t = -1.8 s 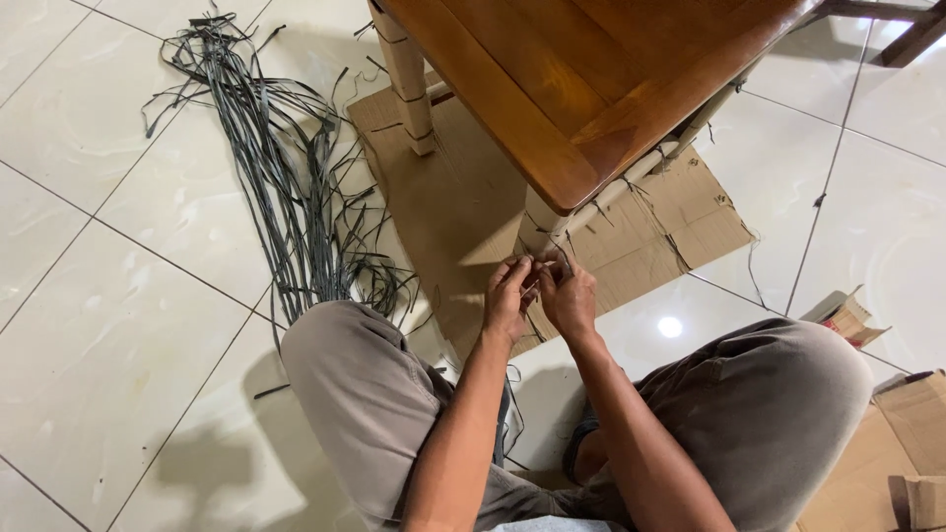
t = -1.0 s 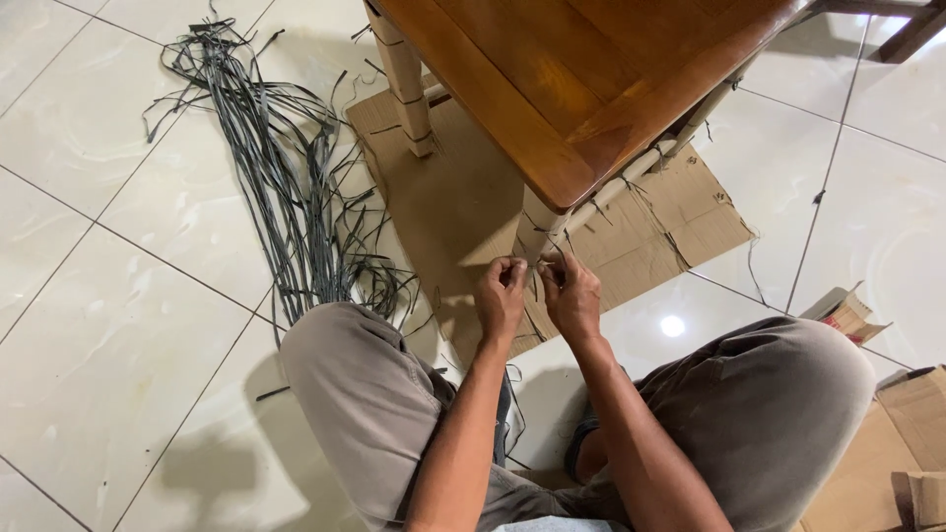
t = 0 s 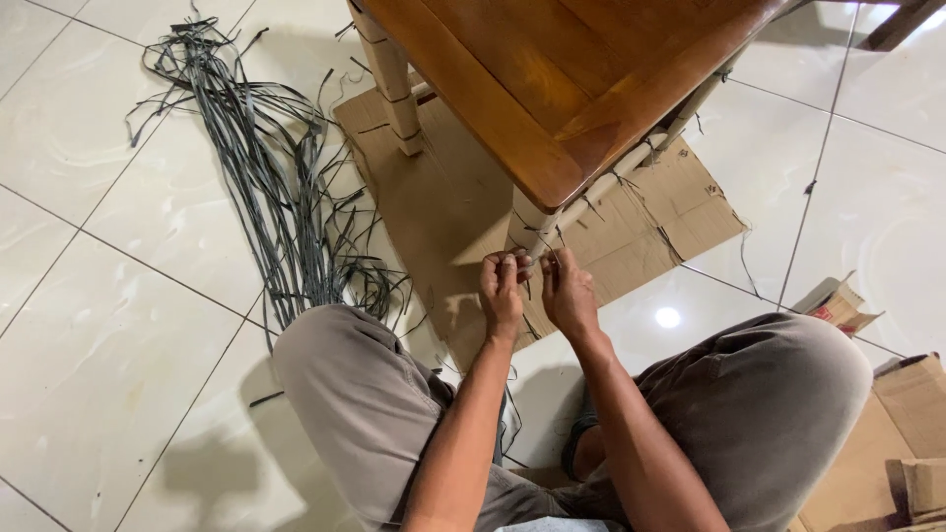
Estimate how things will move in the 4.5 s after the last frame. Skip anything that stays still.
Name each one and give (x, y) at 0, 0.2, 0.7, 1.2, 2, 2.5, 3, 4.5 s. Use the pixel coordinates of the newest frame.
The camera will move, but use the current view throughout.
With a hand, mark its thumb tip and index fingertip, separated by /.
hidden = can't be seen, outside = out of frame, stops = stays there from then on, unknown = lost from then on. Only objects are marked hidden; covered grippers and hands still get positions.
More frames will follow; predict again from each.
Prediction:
left hand: (508, 258)/(514, 258) (509, 255)/(517, 255) (507, 251)/(513, 253) (504, 250)/(507, 252) (529, 252)/(509, 247) (532, 252)/(526, 253) (533, 254)/(530, 252) (529, 249)/(536, 247)

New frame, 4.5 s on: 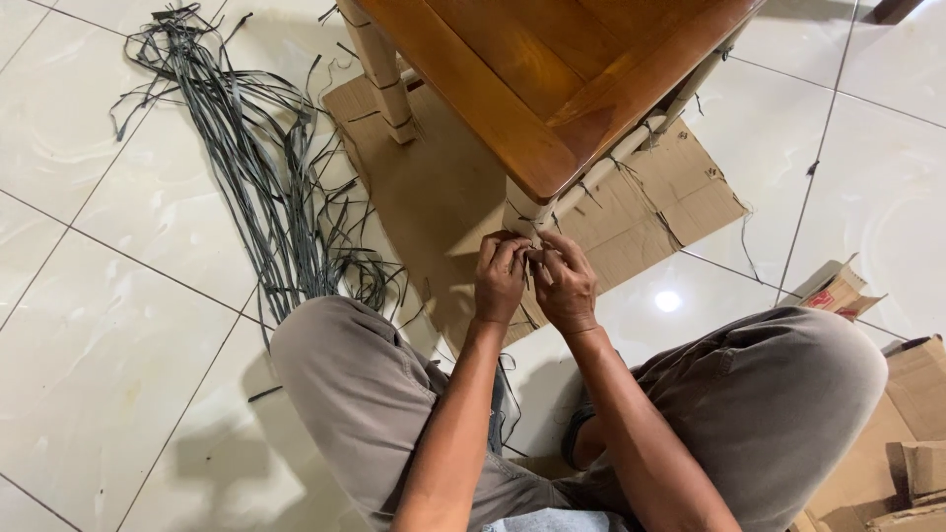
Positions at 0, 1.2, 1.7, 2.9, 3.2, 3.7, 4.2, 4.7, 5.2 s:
left hand: (525, 246)/(531, 244) (520, 247)/(527, 250) (520, 248)/(525, 248) (513, 244)/(513, 244) (509, 243)/(510, 243) (509, 247)/(509, 244) (518, 250)/(513, 254) (533, 249)/(531, 253) (530, 246)/(528, 247)

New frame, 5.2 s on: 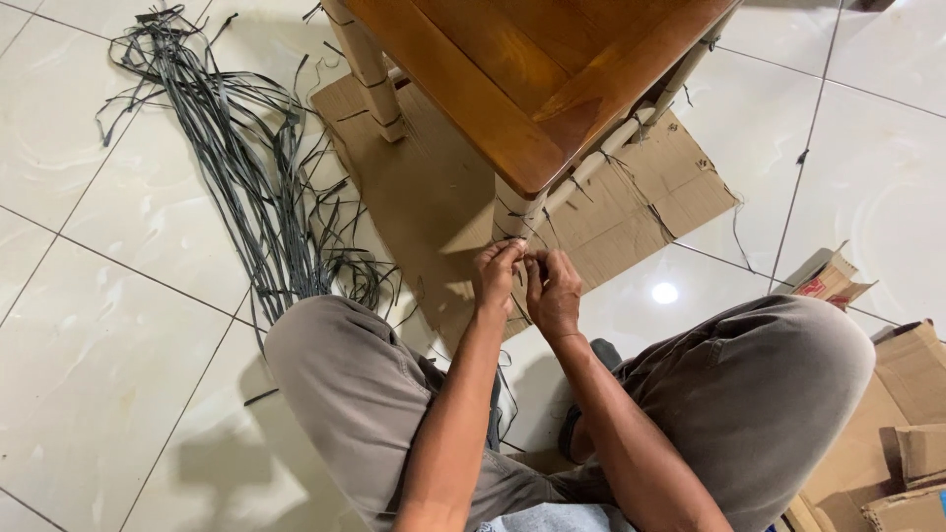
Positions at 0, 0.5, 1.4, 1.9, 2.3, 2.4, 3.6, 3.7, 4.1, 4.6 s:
short black plastic tie string: (525, 250) (523, 250) (497, 250) stops
black plastic tie string: hidden hidden (496, 331) (446, 349) (421, 348) (425, 348) (440, 332) (443, 332) (443, 322) (458, 321)
small thin metal blade: hidden hidden (514, 302) hidden hidden hidden hidden hidden (441, 289) (468, 290)
left hand: (524, 244)/(522, 245) (523, 246)/(523, 251) (485, 304)/(485, 307) (436, 338)/(437, 339) (410, 345)/(417, 344) (412, 344)/(418, 343) (402, 317)/(405, 315) (408, 306)/(409, 306) (440, 275)/(437, 275) (430, 268)/(432, 272)
right hand: (529, 258)/(528, 261) (524, 276)/(526, 282) (514, 330)/(515, 328) (446, 353)/(449, 351) (422, 350)/(424, 349) (424, 348)/(426, 348) (458, 337)/(462, 336) (452, 332)/(463, 333) (445, 282)/(437, 282) (479, 298)/(484, 305)

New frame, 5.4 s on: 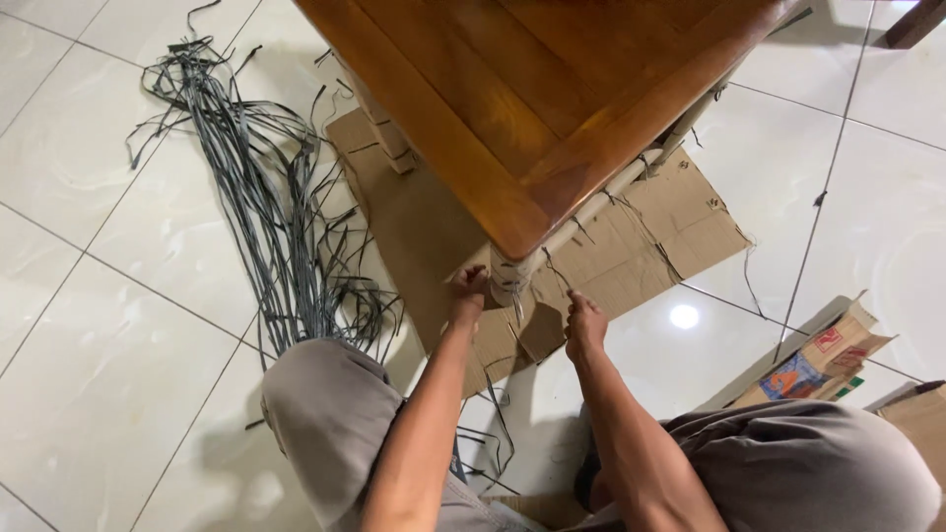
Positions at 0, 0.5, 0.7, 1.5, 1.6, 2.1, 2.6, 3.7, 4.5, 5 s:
black plastic tie string: (480, 343) (493, 374) (489, 371) (503, 338) (505, 337) (528, 319) stops
small thin metal blade: (562, 281) (552, 290) (548, 293) (535, 306) (537, 304) (546, 309) (549, 311) (547, 318) stops
left hand: (485, 268)/(486, 268) (498, 280)/(496, 284) (493, 285)/(486, 293) (485, 295)/(491, 297) (509, 306)/(504, 304) (532, 314)/(532, 317) (536, 319)/(529, 319) (520, 335)/(525, 331) (511, 317)/(511, 311) (523, 321)/(524, 317)
right hand: (575, 291)/(570, 294) (548, 284)/(547, 295) (540, 284)/(544, 293) (540, 311)/(540, 311) (542, 313)/(542, 313) (533, 328)/(537, 331) (533, 323)/(540, 328) (528, 323)/(535, 320) (528, 333)/(534, 319) (529, 320)/(542, 310)

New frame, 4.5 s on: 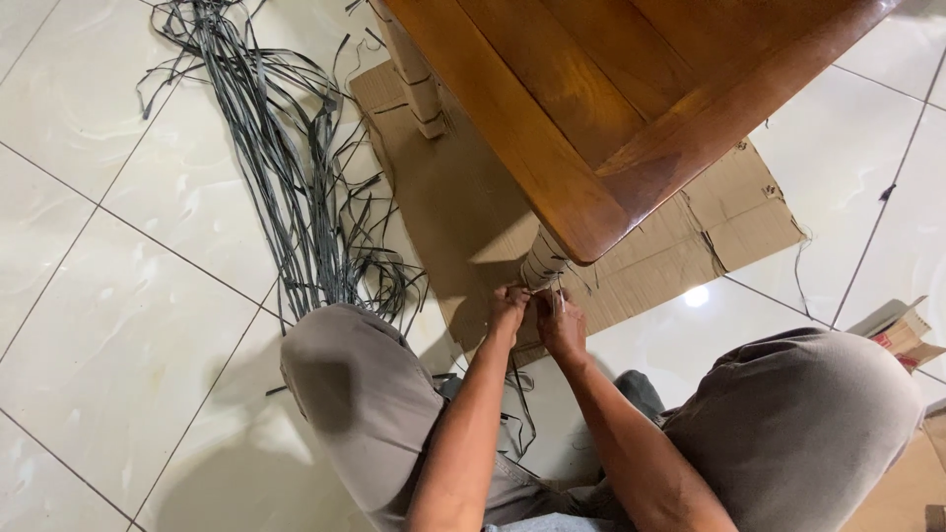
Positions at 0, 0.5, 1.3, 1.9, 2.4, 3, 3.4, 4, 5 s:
small thin metal blade: (562, 299) (561, 299) (560, 296) (564, 304) (563, 306) (558, 310) (557, 315) (548, 317) (547, 309)
left hand: (519, 293)/(519, 286) (532, 297)/(533, 293) (530, 291)/(525, 297) (517, 290)/(513, 286) (521, 295)/(516, 296) (517, 294)/(510, 291) (522, 287)/(511, 284) (505, 297)/(499, 295) (527, 305)/(526, 310)
right hand: (536, 311)/(543, 297) (539, 298)/(553, 288) (534, 299)/(542, 297) (558, 307)/(559, 297) (557, 304)/(566, 296) (551, 313)/(558, 295) (546, 319)/(542, 308) (556, 334)/(549, 303) (530, 310)/(532, 316)

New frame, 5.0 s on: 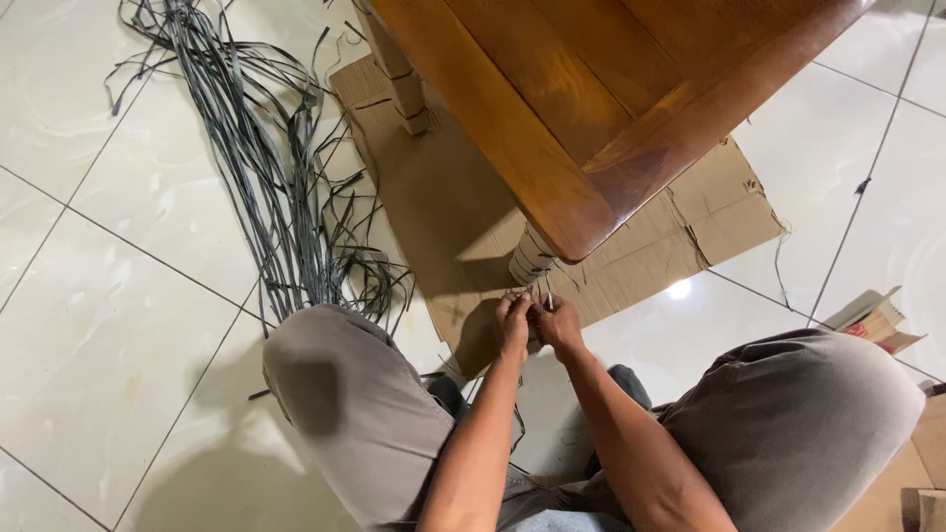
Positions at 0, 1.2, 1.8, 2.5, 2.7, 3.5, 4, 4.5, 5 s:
right hand: (532, 298)/(533, 305) (535, 293)/(542, 299) (530, 297)/(538, 298) (534, 306)/(534, 293) (533, 304)/(536, 290) (535, 289)/(546, 288) (534, 296)/(540, 290) stops

